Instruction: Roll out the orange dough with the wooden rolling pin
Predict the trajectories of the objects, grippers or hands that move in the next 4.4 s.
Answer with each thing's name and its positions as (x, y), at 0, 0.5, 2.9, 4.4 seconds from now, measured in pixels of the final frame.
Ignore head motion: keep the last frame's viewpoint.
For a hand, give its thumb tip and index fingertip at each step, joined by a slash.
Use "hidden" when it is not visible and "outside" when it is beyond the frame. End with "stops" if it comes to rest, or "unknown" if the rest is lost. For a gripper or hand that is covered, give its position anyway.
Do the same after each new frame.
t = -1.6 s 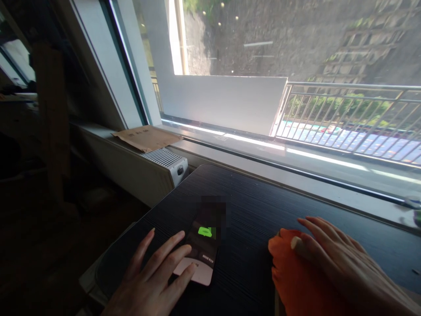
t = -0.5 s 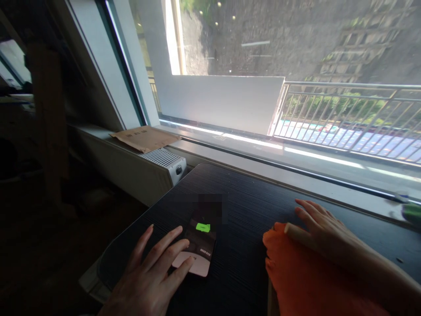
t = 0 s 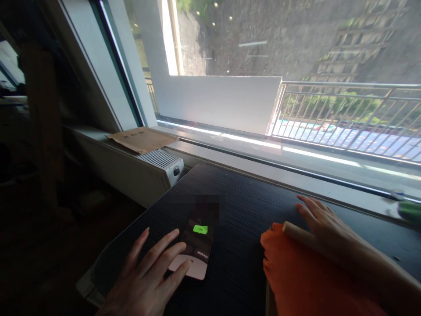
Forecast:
wooden rolling pin: (334, 253) (334, 253) (338, 270) (340, 271)
left hand: (177, 280)/(192, 266) (173, 280)/(192, 266) (179, 290)/(192, 267) (158, 289)/(190, 268)
right hand: (293, 226)/(291, 212) (294, 229)/(291, 214) (297, 244)/(287, 226) (309, 245)/(298, 220)

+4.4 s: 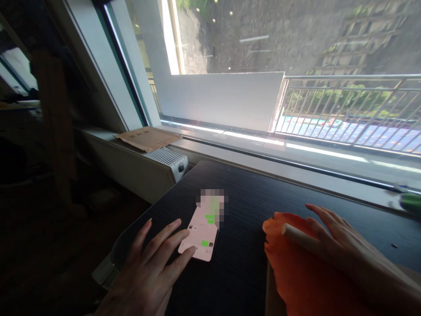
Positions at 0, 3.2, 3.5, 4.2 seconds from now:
wooden rolling pin: (337, 256) (332, 254) (338, 261) (356, 263)
left hand: (169, 268)/(197, 251) (206, 221)/(220, 215) (227, 243)/(251, 228) (277, 281)/(289, 277)
right hand: (308, 233)/(298, 211) (307, 225)/(303, 208) (317, 231)/(305, 214) (311, 214)/(308, 205)

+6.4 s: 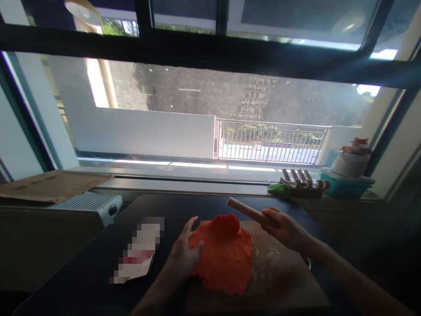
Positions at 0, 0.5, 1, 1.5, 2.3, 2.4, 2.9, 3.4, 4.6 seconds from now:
wooden rolling pin: (259, 217) (255, 239) (258, 243) (260, 245) (256, 232) (261, 247) (256, 232) (256, 228) (263, 222)
flat orange dough: (222, 255) (226, 258) (223, 257) (222, 257) (226, 255) (222, 257) (225, 255) (225, 255) (226, 246)
left hand: (206, 239)/(199, 219) (199, 242)/(201, 228) (192, 244)/(195, 229) (194, 246)/(200, 230) (191, 246)/(199, 231) (193, 247)/(201, 231) (191, 246)/(198, 230) (191, 246)/(199, 230) (206, 229)/(204, 214)
right hand: (261, 229)/(257, 225) (232, 229)/(228, 220) (217, 229)/(220, 220) (215, 235)/(220, 222) (213, 219)/(219, 212) (211, 241)/(218, 224) (215, 218)/(217, 210) (216, 208)/(221, 203) (257, 226)/(250, 220)

